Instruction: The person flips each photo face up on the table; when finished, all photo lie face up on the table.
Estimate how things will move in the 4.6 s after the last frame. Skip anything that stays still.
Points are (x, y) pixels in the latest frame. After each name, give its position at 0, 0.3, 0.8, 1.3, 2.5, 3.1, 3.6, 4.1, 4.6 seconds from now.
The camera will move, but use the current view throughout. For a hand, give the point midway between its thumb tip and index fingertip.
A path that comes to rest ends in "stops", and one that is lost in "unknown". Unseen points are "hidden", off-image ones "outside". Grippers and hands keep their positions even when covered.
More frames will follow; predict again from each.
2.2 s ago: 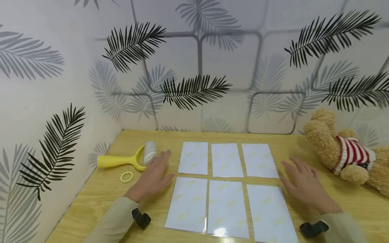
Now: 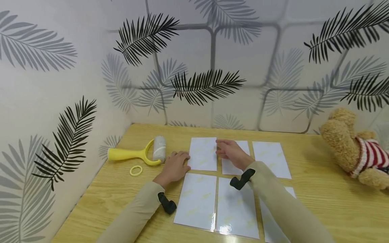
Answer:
potted plant photo: (203, 154) (202, 150) (201, 148) (201, 144) (195, 146) (197, 152) (204, 147) (205, 154) (203, 155)
left hand: (192, 159) (192, 159) (192, 159) (190, 145) (193, 143) (197, 147) (199, 156) (199, 164) (197, 163)
right hand: (217, 140) (214, 138) (207, 143) (210, 142) (195, 140) (195, 135) (207, 142) (213, 153) (212, 155)

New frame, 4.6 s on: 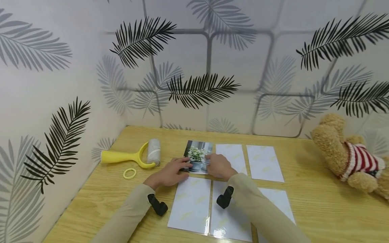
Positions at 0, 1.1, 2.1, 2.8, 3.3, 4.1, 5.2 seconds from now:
left hand: (192, 166) (204, 161) (223, 164) (224, 166) (223, 168) (223, 167) (216, 143)
right hand: (206, 158) (237, 157) (240, 154) (241, 150) (241, 150) (239, 151) (242, 150)

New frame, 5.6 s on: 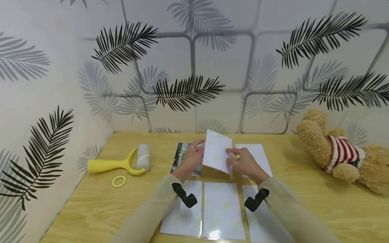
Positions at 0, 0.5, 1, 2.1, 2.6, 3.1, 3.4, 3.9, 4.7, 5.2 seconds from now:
pink flower photo: (218, 152) (218, 155) (222, 157) (229, 162) (221, 161) stops
left hand: (205, 142) (208, 141) (220, 148) (221, 168) (214, 165) (214, 165) (217, 163) (235, 160) (243, 166) (242, 165)
right hand: (226, 152) (221, 150) (231, 140) (234, 157) (226, 159) (226, 159) (232, 156) (254, 154) (264, 152) (257, 154)

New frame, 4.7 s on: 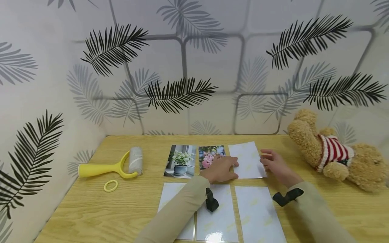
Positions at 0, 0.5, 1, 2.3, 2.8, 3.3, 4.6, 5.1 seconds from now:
left hand: (236, 167) (236, 166) (227, 146) (239, 147) (247, 155) (249, 161) (238, 169) (239, 167)
right hand: (257, 152) (250, 154) (253, 151) (246, 150) (248, 145) (255, 143) (252, 162) (255, 160)

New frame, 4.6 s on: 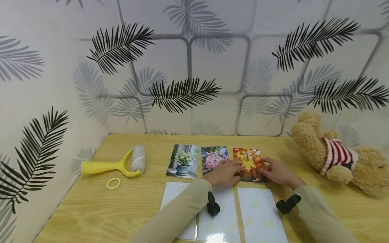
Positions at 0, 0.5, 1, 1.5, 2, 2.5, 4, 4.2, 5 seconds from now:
red flower photo: (179, 208) (179, 208) (179, 208) (179, 208) (179, 208) (179, 208) (176, 209) (176, 204) (170, 205)
left hand: (240, 170) (242, 168) (233, 172) (208, 185) (185, 198) (176, 210) (169, 209) (164, 192) (163, 185)
right hand: (255, 163) (258, 161) (247, 164) (215, 176) (199, 186) (196, 183) (183, 188) (183, 185) (182, 191)

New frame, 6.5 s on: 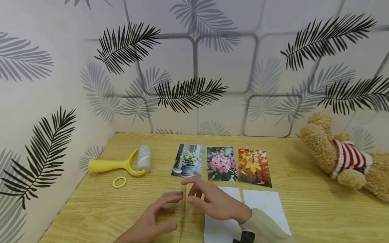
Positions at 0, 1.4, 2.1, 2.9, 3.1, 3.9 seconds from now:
red flower photo: (183, 213) (183, 209) (181, 205) stops
left hand: (182, 201) (183, 207) (184, 201) (206, 210) (212, 214) (212, 215)
right hand: (186, 185) (191, 193) (216, 185) (230, 193) (229, 193) (227, 186)

